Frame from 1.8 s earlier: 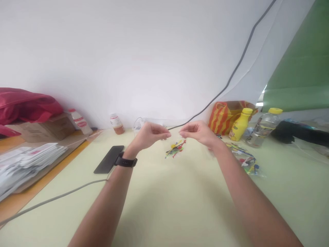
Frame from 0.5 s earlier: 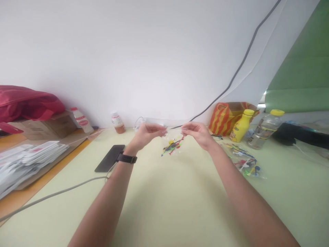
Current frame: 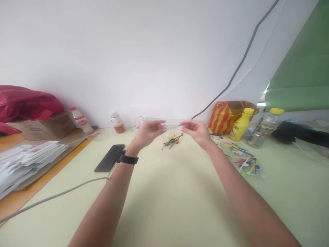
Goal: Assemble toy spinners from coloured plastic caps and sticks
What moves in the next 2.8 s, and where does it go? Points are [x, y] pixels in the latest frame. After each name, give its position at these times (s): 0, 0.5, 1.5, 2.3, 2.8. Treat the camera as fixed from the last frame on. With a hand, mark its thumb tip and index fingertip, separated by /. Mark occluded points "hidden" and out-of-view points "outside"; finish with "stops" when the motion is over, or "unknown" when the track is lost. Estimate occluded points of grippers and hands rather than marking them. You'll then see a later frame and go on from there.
left hand: [168, 131]/[167, 124] [164, 128]/[166, 127] [165, 128]/[166, 128] [172, 132]/[171, 135] [168, 133]/[165, 136]
right hand: [181, 130]/[180, 125] [184, 127]/[182, 126] [184, 126]/[182, 126] [175, 133]/[177, 138] [176, 133]/[187, 139]

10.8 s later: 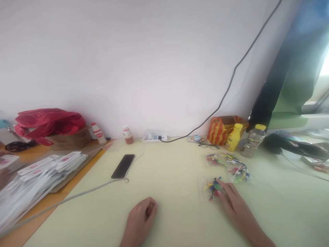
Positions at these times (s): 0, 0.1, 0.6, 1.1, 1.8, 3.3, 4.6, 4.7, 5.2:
clear plastic bag of spinner parts: [212, 188] [214, 189] [214, 190] [214, 190] [174, 154] hidden hidden hidden hidden
yellow plastic arrow stick: hidden hidden hidden hidden hidden [159, 160] [167, 157] [168, 158] [174, 162]
green plastic cap: hidden hidden hidden hidden hidden [169, 162] [169, 171] stops
green plastic arrow stick: hidden hidden hidden hidden hidden [169, 162] [169, 171] stops
left hand: [155, 206]/[153, 214] [155, 206]/[153, 214] [155, 208]/[155, 214] [157, 210]/[158, 212] [160, 158]/[163, 155] [155, 157]/[153, 158] [163, 160]/[163, 160] stops
right hand: [221, 194]/[217, 183] [222, 194]/[218, 183] [224, 195]/[220, 184] [222, 191]/[215, 180] [180, 145]/[177, 143] [169, 171]/[167, 167] [170, 162]/[167, 161] [174, 164]/[170, 162] [167, 186]/[167, 187]

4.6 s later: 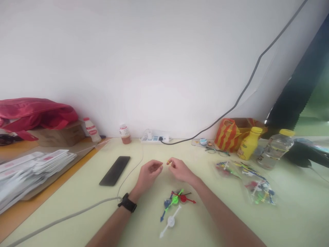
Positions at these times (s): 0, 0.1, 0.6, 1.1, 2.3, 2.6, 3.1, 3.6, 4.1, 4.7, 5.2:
yellow plastic arrow stick: [169, 163] [170, 164] [176, 170] hidden hidden hidden hidden hidden hidden hidden hidden
blue plastic cap: [167, 204] [167, 204] [169, 204] [169, 171] [169, 173] [171, 171] [171, 171] [170, 167] stops
blue plastic arrow stick: [166, 208] [166, 208] [169, 208] [168, 173] [177, 164] [181, 166] stops
black plastic cap: hidden hidden hidden [176, 182] [176, 182] [176, 182] [176, 182] [180, 202] [179, 193] [168, 172] [162, 173]
black plastic arrow stick: [181, 194] [181, 194] [181, 194] [181, 194] [181, 194] [173, 183] [180, 202] [180, 202] [180, 192] [169, 166] [177, 167]
left hand: [164, 167]/[163, 167] [163, 167]/[162, 168] [161, 168]/[161, 167] [165, 168]/[166, 165] [168, 175]/[169, 175] [164, 170]/[168, 168] [164, 173]/[166, 166] [167, 175]/[171, 166] [164, 173]/[170, 167] [168, 176]/[168, 175] [162, 173]/[167, 167]
right hand: [172, 170]/[169, 168] [177, 172]/[172, 169] [167, 204]/[167, 205] [167, 167]/[168, 169] [181, 168]/[178, 166] [176, 188]/[175, 186] [181, 175]/[176, 174] [179, 199]/[179, 191] [183, 196]/[180, 193] [171, 168]/[170, 168] [175, 170]/[171, 166]

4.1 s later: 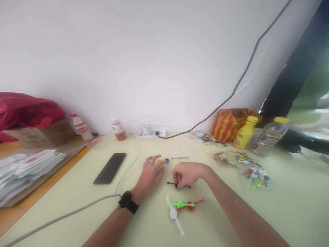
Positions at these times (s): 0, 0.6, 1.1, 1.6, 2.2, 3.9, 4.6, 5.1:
black plastic cap: [178, 185] [165, 166] [159, 167] stops
black plastic arrow stick: [178, 185] [166, 159] [174, 160] [180, 163] stops
white plastic cap: [173, 213] [173, 213] [173, 213] [173, 213] [174, 187] [164, 166] stops
white plastic arrow stick: [174, 215] [174, 215] [174, 215] [175, 217] [173, 187] [180, 167] stops
green plastic cap: [179, 204] [179, 204] [179, 204] [179, 204] [179, 204] [179, 204] [170, 194] [148, 163]
green plastic arrow stick: [182, 204] [182, 204] [182, 204] [182, 204] [182, 204] [182, 204] [172, 194] [148, 164]
left hand: [162, 167]/[167, 160] [166, 169]/[166, 168] [159, 168]/[164, 161] [158, 166]/[163, 160] [158, 162]/[161, 157] [164, 168]/[168, 162] [175, 198]/[175, 197] [149, 160]/[149, 161]
right hand: [181, 188]/[179, 185] [169, 162]/[167, 162] [173, 164]/[169, 160] [169, 205]/[179, 196] [168, 185]/[174, 187] unknown

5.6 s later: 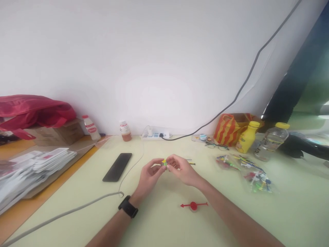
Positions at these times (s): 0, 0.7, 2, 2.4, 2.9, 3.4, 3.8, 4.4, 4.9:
blue plastic arrow stick: [185, 158] [185, 158] [185, 158] [185, 158] [185, 158] [185, 158] [182, 164] [179, 171] [177, 169]
black plastic arrow stick: [191, 163] [191, 163] [191, 163] [191, 163] hidden hidden hidden [177, 172] [176, 169]
green plastic cap: [164, 163] [167, 176] hidden hidden hidden hidden hidden [164, 171] hidden
green plastic arrow stick: [165, 163] [180, 160] hidden [187, 164] [185, 163] [184, 163] [181, 163] [176, 172] [174, 170]
red plastic cap: [193, 206] [193, 206] [173, 172] [171, 174] [170, 177] [168, 171] stops
red plastic arrow stick: [194, 205] [194, 205] [174, 174] [172, 172] [176, 163] [176, 169] [176, 169] [175, 169] [173, 168]
left hand: [166, 168]/[164, 163] [165, 178]/[162, 180] [173, 178]/[174, 171] [173, 179]/[173, 182] [171, 179]/[173, 180] [168, 173]/[171, 171] [177, 190]/[181, 182] [169, 177]/[165, 160] [174, 180]/[168, 158]
right hand: [168, 166]/[167, 164] [183, 165]/[180, 163] [171, 171]/[172, 171] [172, 177]/[174, 176] [175, 167]/[174, 162] [186, 164]/[188, 165] [184, 166]/[181, 165] [176, 168]/[174, 165] [176, 167]/[173, 163]

